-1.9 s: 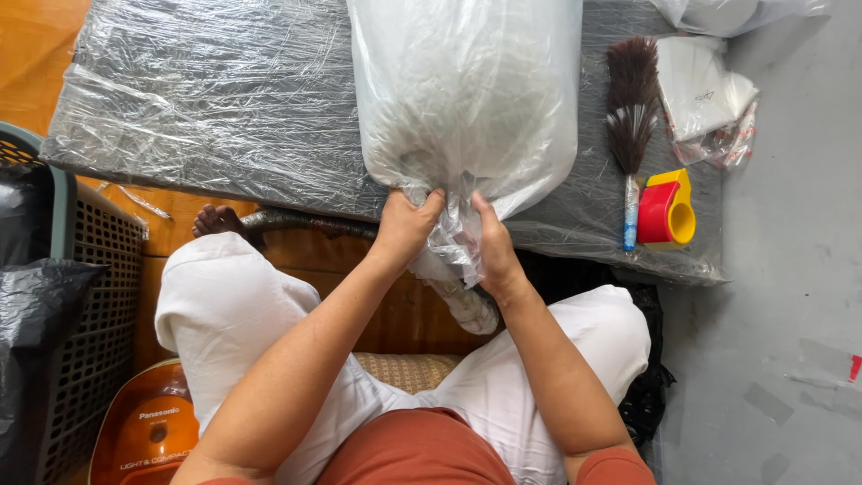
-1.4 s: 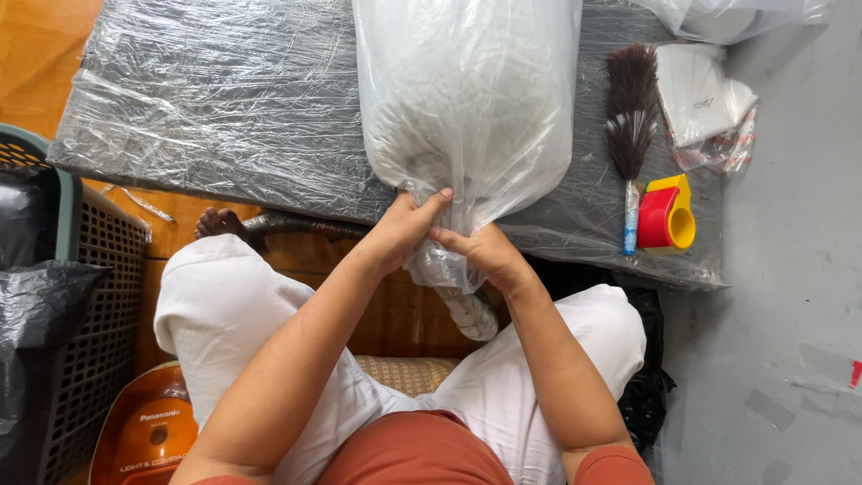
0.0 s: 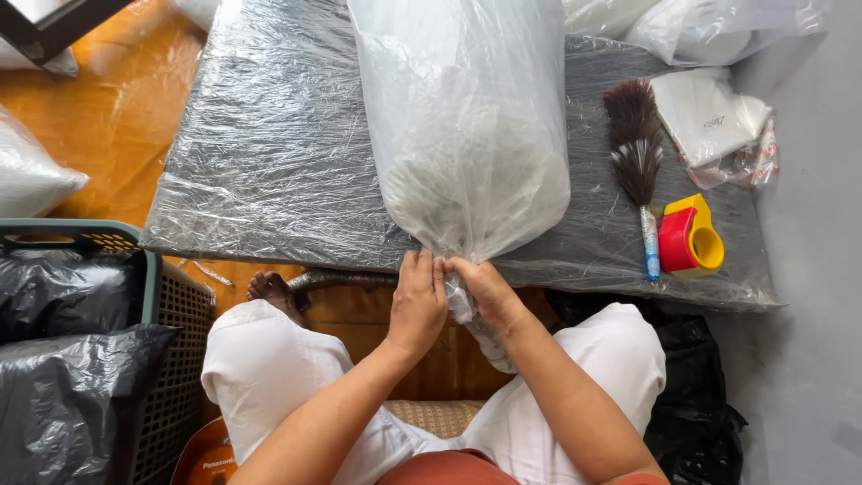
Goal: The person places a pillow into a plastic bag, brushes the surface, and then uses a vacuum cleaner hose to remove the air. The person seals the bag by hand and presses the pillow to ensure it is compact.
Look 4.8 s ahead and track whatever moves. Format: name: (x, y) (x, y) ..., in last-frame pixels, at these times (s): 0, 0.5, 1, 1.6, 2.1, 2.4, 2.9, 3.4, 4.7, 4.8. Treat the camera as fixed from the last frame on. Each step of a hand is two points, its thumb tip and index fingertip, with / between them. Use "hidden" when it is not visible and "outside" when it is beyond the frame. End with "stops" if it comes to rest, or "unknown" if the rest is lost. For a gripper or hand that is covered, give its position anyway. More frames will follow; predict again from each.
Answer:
white pillow in clear plastic bag: (465, 110) (460, 106) (465, 110) (468, 106) (475, 104) (466, 108) (454, 123) (426, 207) (459, 124) (464, 126)
vacuum hose with taped nozzle: (493, 348) (491, 350) (486, 356) (486, 354) (479, 360) (473, 361) (470, 350) (458, 361) (466, 376) (471, 380)
left hand: (439, 261)/(435, 256) (444, 266)/(441, 264) (447, 306)/(437, 262) (423, 233)/(392, 194) (440, 198)/(401, 166) (406, 229)/(379, 185) (53, 481)/(75, 470) outside unknown
right hand: (441, 267)/(444, 262) (429, 255)/(428, 244) (424, 249)/(416, 255) (422, 247)/(431, 262) (413, 253)/(417, 255) (410, 252)/(411, 262) (417, 247)/(427, 259) (412, 257)/(427, 260) (399, 277)/(409, 289) (403, 283)/(414, 284)

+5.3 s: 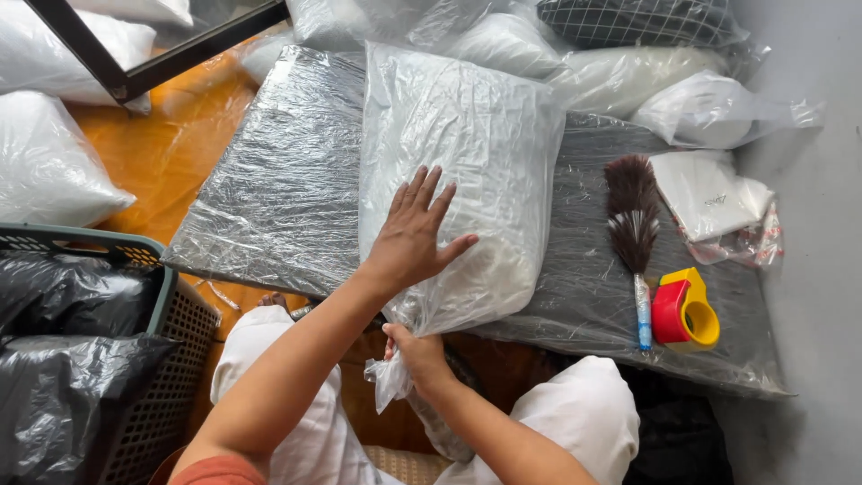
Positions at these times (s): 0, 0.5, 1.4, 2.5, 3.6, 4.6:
vacuum hose with taped nozzle: (439, 428) (439, 410) (431, 407) stops
left hand: (472, 243)/(452, 186) (467, 228)/(450, 180) (462, 229)/(447, 183) stops

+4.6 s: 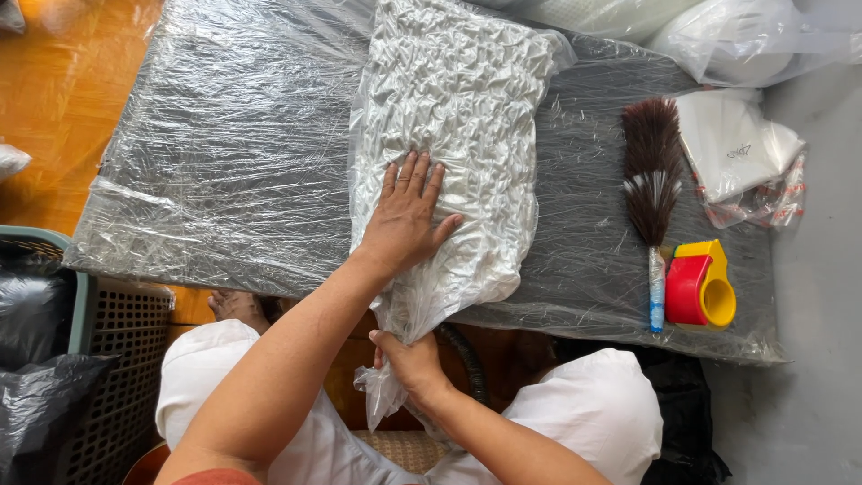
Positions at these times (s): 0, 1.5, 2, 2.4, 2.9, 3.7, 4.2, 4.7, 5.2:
white pillow in clear plastic bag: (450, 155) (453, 167) (445, 167) (445, 168) (451, 169) (449, 163) (452, 169) (451, 174) (451, 182)
vacuum hose with taped nozzle: (434, 427) (430, 445) (431, 446) (431, 444) (434, 438) (429, 437) (429, 441) (419, 439) (401, 426)
left hand: (463, 216)/(442, 163) (464, 229)/(443, 178) (363, 131)/(343, 142) (350, 136)/(356, 150) (444, 156)/(395, 109) (515, 302)/(518, 241) (459, 239)/(431, 171) (446, 238)/(425, 174) (444, 243)/(426, 178)
right hand: (374, 333)/(384, 347) (374, 346)/(381, 367) (372, 346)/(380, 362) (372, 345)/(379, 363) (373, 346)/(381, 365) (383, 352)/(382, 361) (374, 345)/(381, 364) (371, 344)/(378, 365) (368, 345)/(374, 363)

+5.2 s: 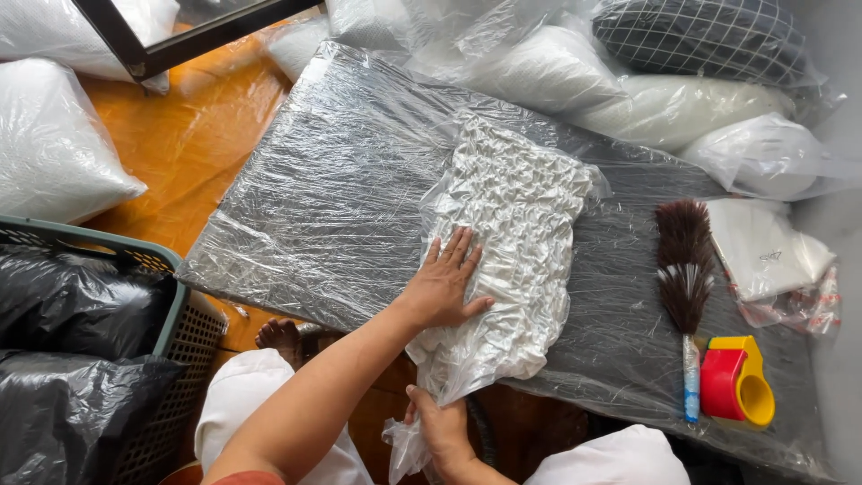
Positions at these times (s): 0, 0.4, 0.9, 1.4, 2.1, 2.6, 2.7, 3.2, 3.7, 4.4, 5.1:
vacuum hose with taped nozzle: (434, 474) (441, 482) outside stops

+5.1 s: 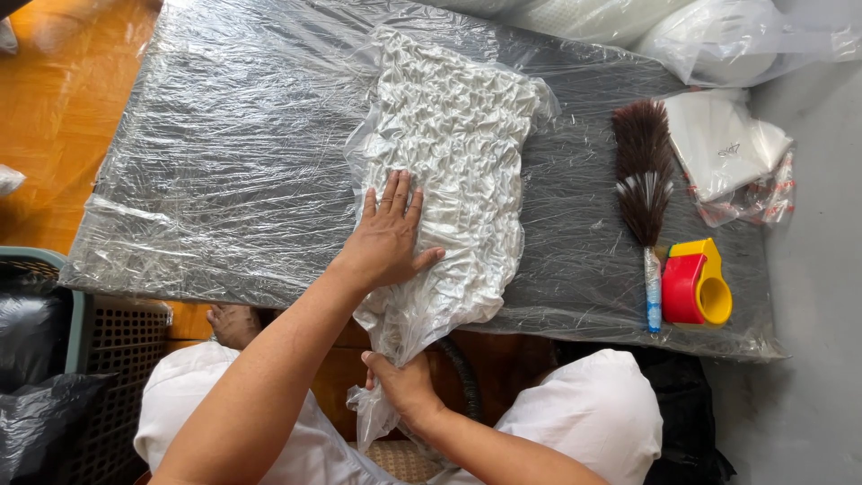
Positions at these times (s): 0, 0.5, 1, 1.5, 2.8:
vacuum hose with taped nozzle: (427, 449) (431, 448) (486, 383) (486, 377) (513, 396)
left hand: (444, 245)/(422, 186) (385, 108)/(360, 115) (373, 72)/(369, 103) (360, 68)/(355, 69) (537, 159)/(533, 157)
right hand: (367, 354)/(375, 374) (366, 354)/(372, 372) (367, 354)/(370, 369) (368, 349)/(374, 364) (381, 348)/(386, 360)

